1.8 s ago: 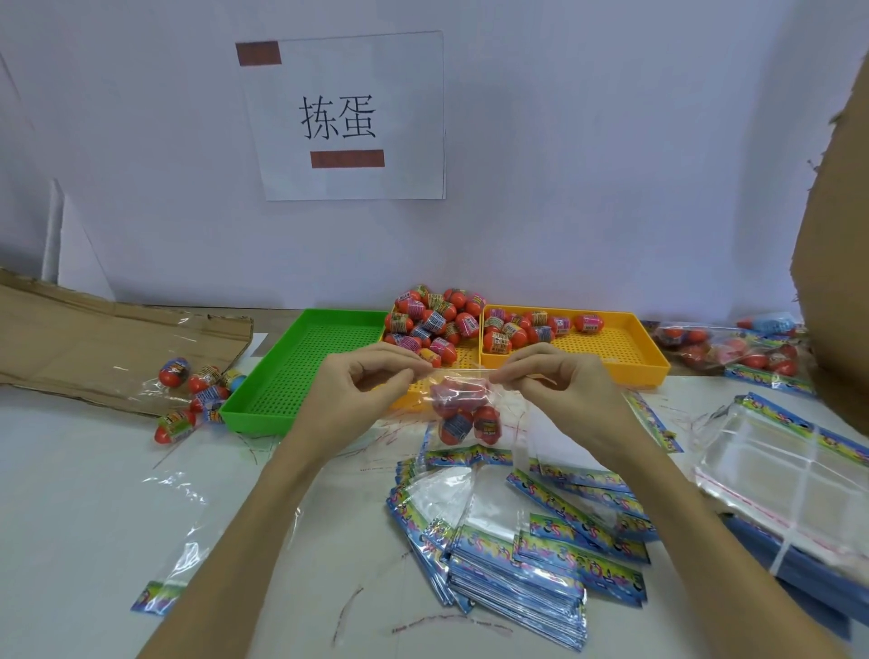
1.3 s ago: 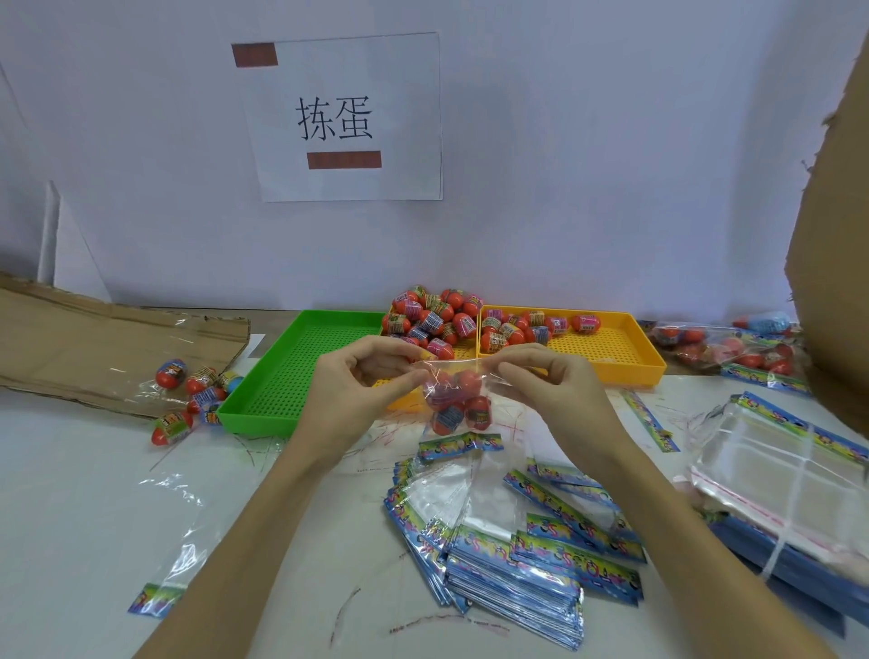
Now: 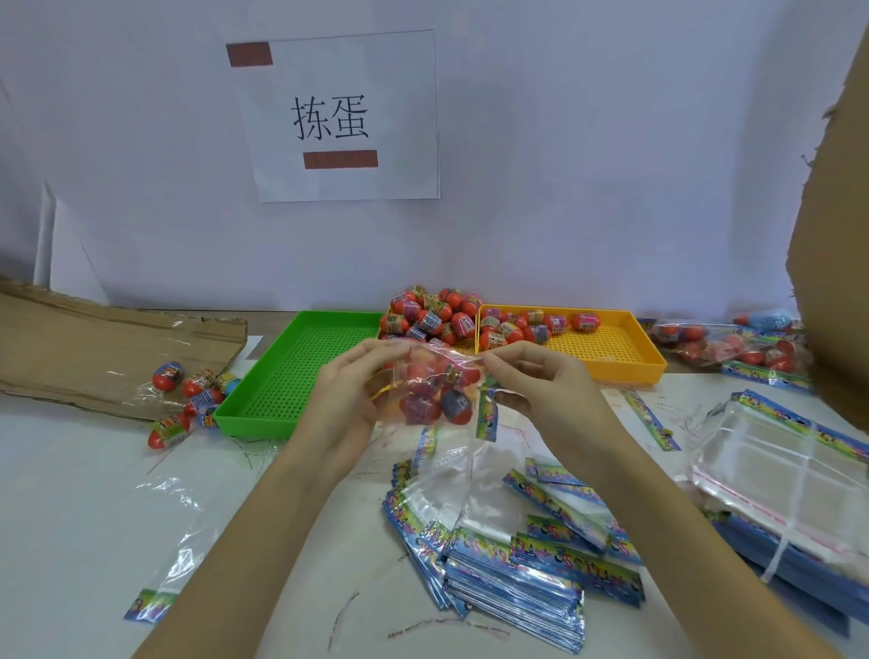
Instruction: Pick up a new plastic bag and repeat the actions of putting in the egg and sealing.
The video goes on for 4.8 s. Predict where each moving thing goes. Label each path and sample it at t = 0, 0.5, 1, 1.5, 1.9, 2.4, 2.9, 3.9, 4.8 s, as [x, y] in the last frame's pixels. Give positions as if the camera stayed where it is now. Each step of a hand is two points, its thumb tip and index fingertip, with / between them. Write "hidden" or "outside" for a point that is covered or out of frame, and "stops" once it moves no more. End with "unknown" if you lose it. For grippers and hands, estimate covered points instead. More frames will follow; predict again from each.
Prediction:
clear plastic bag of several toy eggs: [440, 389] [449, 399] [456, 343] [454, 339] [454, 342] [469, 384] [473, 382] [454, 390] [455, 352]
left hand: [413, 353]/[412, 352] [434, 365]/[435, 376] [425, 339]/[438, 330] [430, 372]/[418, 329] [432, 366]/[423, 325] [460, 410]/[456, 342] [438, 373]/[438, 339] [432, 356]/[427, 367] [409, 349]/[403, 345]
right hand: [487, 359]/[480, 366] [487, 351]/[473, 354] [488, 358]/[481, 370] [503, 354]/[492, 371] [487, 374]/[476, 377] [499, 330]/[469, 338] [500, 342]/[488, 341] [490, 356]/[466, 368] [485, 373]/[466, 378]

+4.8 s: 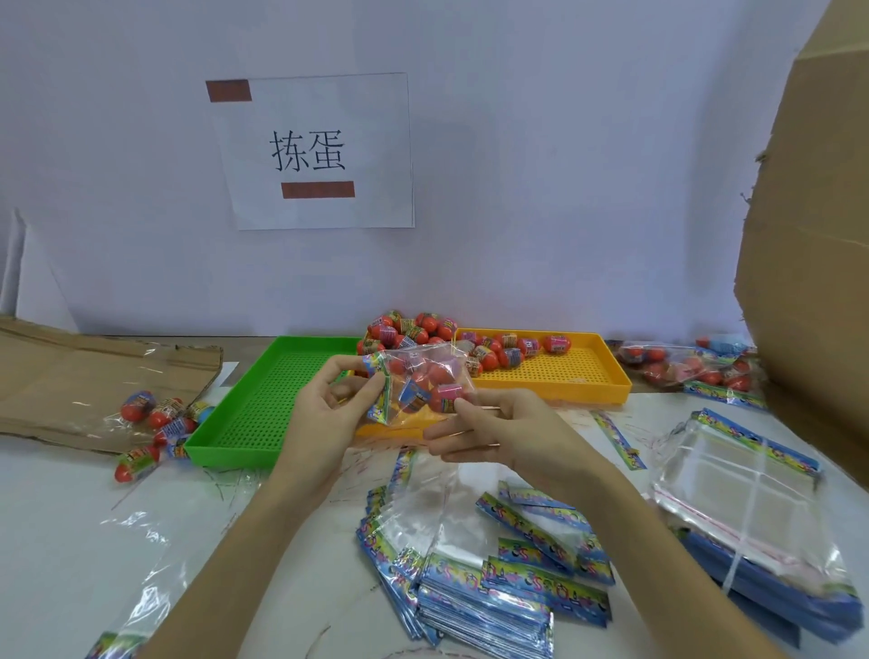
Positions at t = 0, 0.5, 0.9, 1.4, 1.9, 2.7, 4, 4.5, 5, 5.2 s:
clear plastic bag of several toy eggs: [422, 380] [435, 392] [655, 343] [682, 339] stops
clear plastic bag with blue header: hidden hidden [496, 477] [518, 484] [469, 401] [400, 347] [424, 398] [431, 407] [427, 407] [421, 406]
left hand: [383, 375]/[377, 371] [392, 380]/[395, 358] [447, 426]/[455, 411] [504, 502]/[510, 482] [423, 396]/[448, 404] [358, 358]/[390, 353] [407, 386]/[405, 390] [419, 383]/[415, 408] [405, 378]/[389, 403] [399, 372]/[384, 399]
right hand: [456, 398]/[439, 403] [463, 388]/[445, 410] [554, 361]/[571, 358] [521, 400]/[504, 403] [503, 360]/[479, 390] [548, 349]/[522, 345] [481, 376]/[470, 384] [490, 367]/[480, 363] [495, 348]/[472, 369] [495, 345]/[457, 393]

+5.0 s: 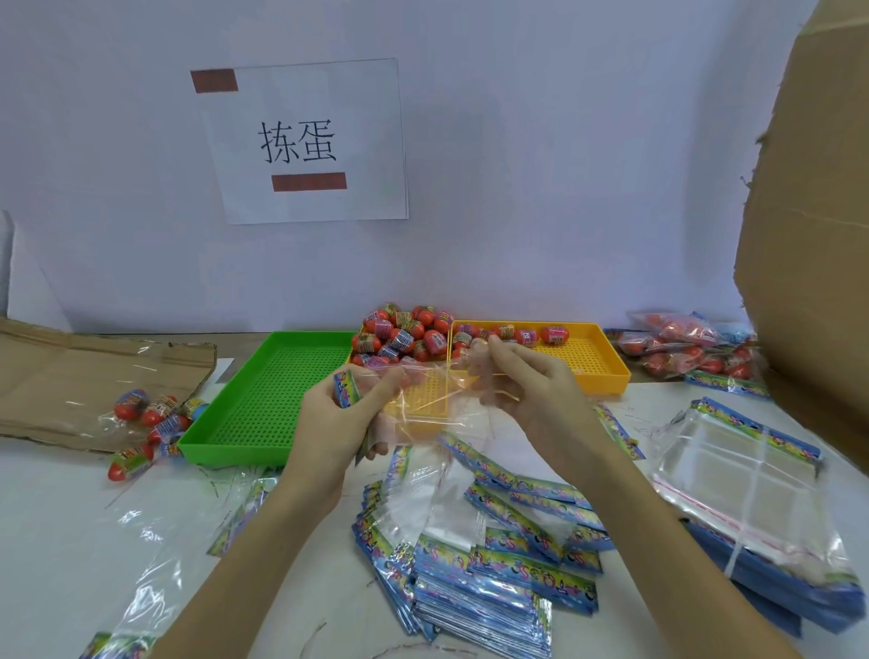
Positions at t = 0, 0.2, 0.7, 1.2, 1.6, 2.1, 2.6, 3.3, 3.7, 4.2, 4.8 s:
clear plastic bag with blue header: [421, 401] [415, 400] [428, 380] [426, 415] [409, 441] [419, 446] [417, 430] [430, 403] [432, 409] [409, 439] [389, 435]
left hand: [398, 372]/[383, 397] [392, 366]/[378, 393] [371, 337]/[361, 331] [423, 403]/[426, 387] [431, 415]/[430, 395] [430, 435]/[426, 373] [441, 438]/[430, 375] [431, 418]/[418, 358] [432, 424]/[421, 367] [454, 469]/[448, 377] [417, 432]/[403, 405]
right hand: [490, 339]/[466, 361] [489, 337]/[452, 386] [477, 361]/[472, 367] [466, 353]/[441, 387] [430, 413]/[426, 411] [461, 377]/[446, 384] [444, 402]/[431, 416] [453, 391]/[438, 395] [454, 403]/[437, 412] [416, 412]/[412, 436] [415, 391]/[409, 394]

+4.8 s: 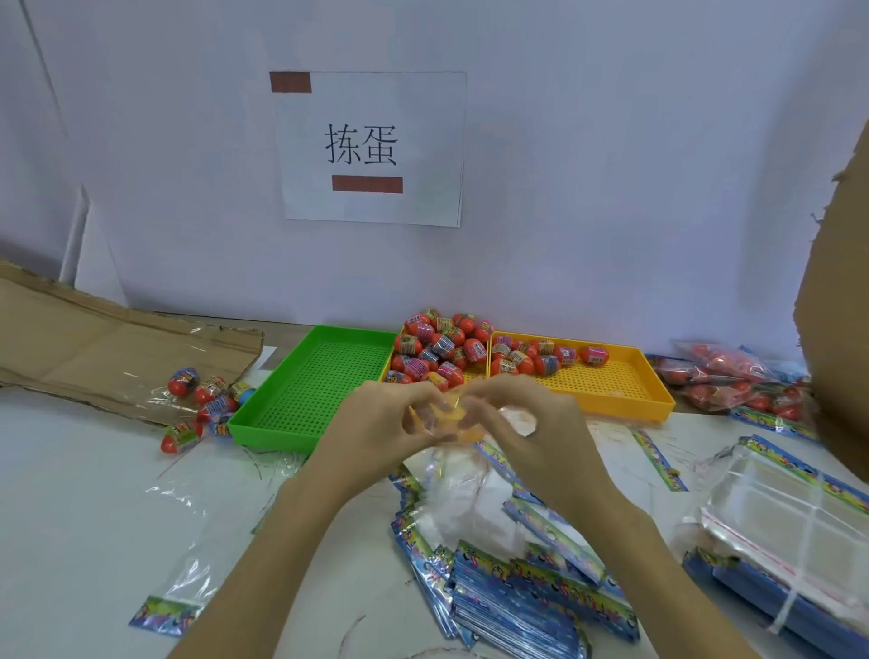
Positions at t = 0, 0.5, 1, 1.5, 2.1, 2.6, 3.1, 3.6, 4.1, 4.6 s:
clear plastic bag with blue header: [437, 438] [389, 395] [405, 395] [451, 423] [453, 439] [463, 437] [444, 434] [456, 402] [458, 401] [446, 407]
red toy egg with green-brown label: hidden hidden [457, 375] [485, 351] [452, 401] [460, 399] [454, 401] [447, 403] [440, 396] [447, 390]
left hand: [463, 438]/[449, 409] [407, 386]/[388, 373] [419, 391]/[402, 378] [472, 426]/[458, 391] [481, 424]/[468, 382] [486, 449]/[486, 374] [442, 380]/[468, 384] [468, 420]/[465, 393] [472, 415]/[458, 377] [469, 408]/[473, 397]
right hand: [470, 397]/[462, 399] [445, 385]/[421, 374] [472, 368]/[459, 360] [485, 363]/[494, 332] [466, 391]/[461, 377] [464, 406]/[459, 390] [442, 414]/[437, 399] [474, 400]/[470, 397] [458, 402]/[455, 391] [473, 389]/[461, 407]

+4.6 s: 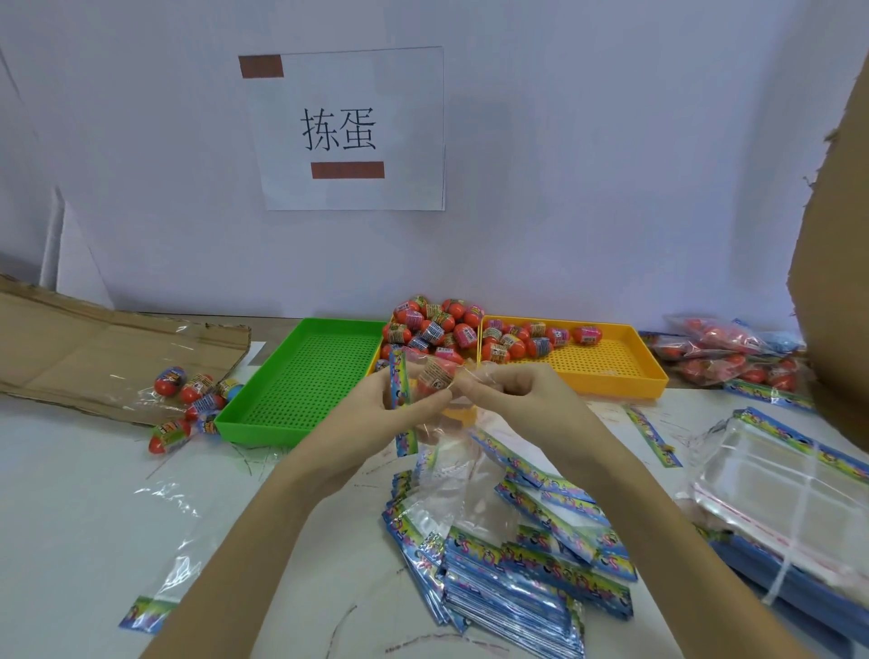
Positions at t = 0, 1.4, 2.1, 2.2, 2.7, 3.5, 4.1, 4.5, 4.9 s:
clear plastic bag with blue header: [432, 394] [433, 378] [406, 366] [408, 366] [426, 376] [450, 406] [442, 418] [439, 428] [444, 424]
red toy egg with green-brown label: [432, 376] [390, 379] [375, 376] [370, 379] [393, 392] [417, 406] [418, 422] [417, 427] [428, 425]
red toy egg with pink label: hidden hidden hidden hidden [495, 350] [478, 340] [454, 379] [445, 424] [458, 422]
left hand: [455, 394]/[459, 383] [421, 391]/[419, 366] [408, 390]/[393, 350] [408, 390]/[397, 352] [437, 404]/[423, 367] [467, 425]/[461, 370] [448, 383]/[460, 369] [434, 374]/[452, 377] [447, 385]/[461, 371]
right hand: [459, 374]/[447, 393] [489, 352]/[459, 330] [438, 359]/[435, 343] [436, 342]/[440, 328] [494, 347]/[483, 327] [473, 352]/[482, 318] [459, 377]/[453, 362] [449, 402]/[437, 397] [456, 394]/[454, 376]

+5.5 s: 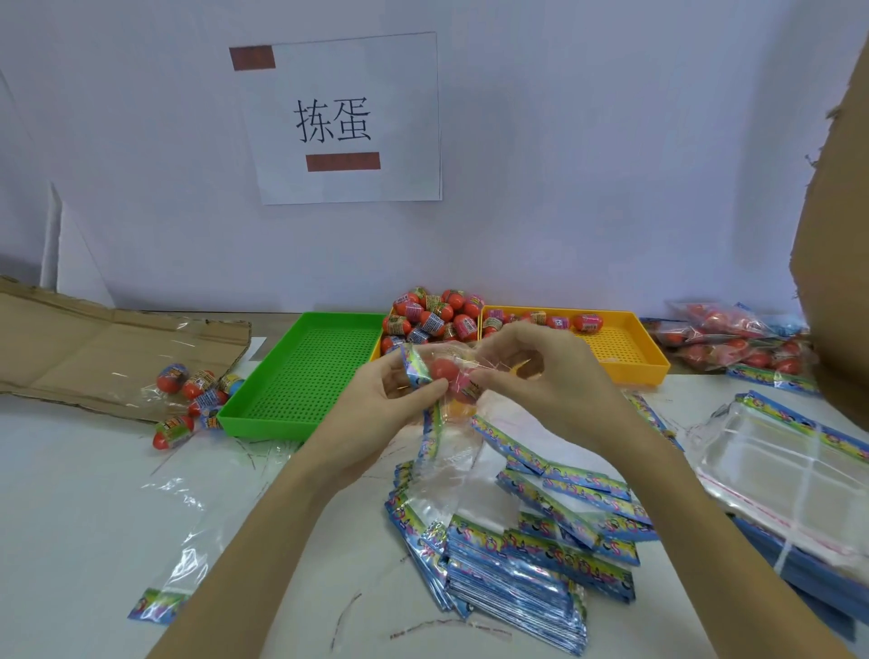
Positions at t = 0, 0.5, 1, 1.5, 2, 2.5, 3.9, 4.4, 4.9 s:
clear plastic bag with blue header: [448, 376] [435, 369] [441, 369] [439, 346] [434, 386] [432, 406] [390, 384] [414, 398] [421, 401]
red toy egg with green-brown label: [443, 370] [439, 352] [446, 353] [444, 335] [428, 365] [411, 397] [382, 406] [398, 398] [406, 396]
red toy egg with pink label: [464, 386] [452, 379] [456, 379] [453, 362] [450, 394] [424, 428] [406, 401] [433, 418] [430, 423]
red toy egg with purple label: hidden hidden hidden hidden hidden hidden [478, 337] [422, 347] [428, 381]
left hand: [447, 387]/[450, 356] [427, 360]/[433, 345] [432, 353]/[434, 345] [443, 363]/[425, 348] [454, 369]/[406, 321] [448, 408]/[434, 353] [414, 367]/[393, 346] [450, 391]/[427, 348] [454, 403]/[437, 345]
right hand: [470, 372]/[478, 358] [465, 365]/[466, 346] [462, 362]/[464, 342] [462, 367]/[471, 353] [468, 372]/[458, 366] [471, 372]/[446, 367] [474, 339]/[472, 329] [430, 355]/[426, 330] [431, 375]/[426, 363]

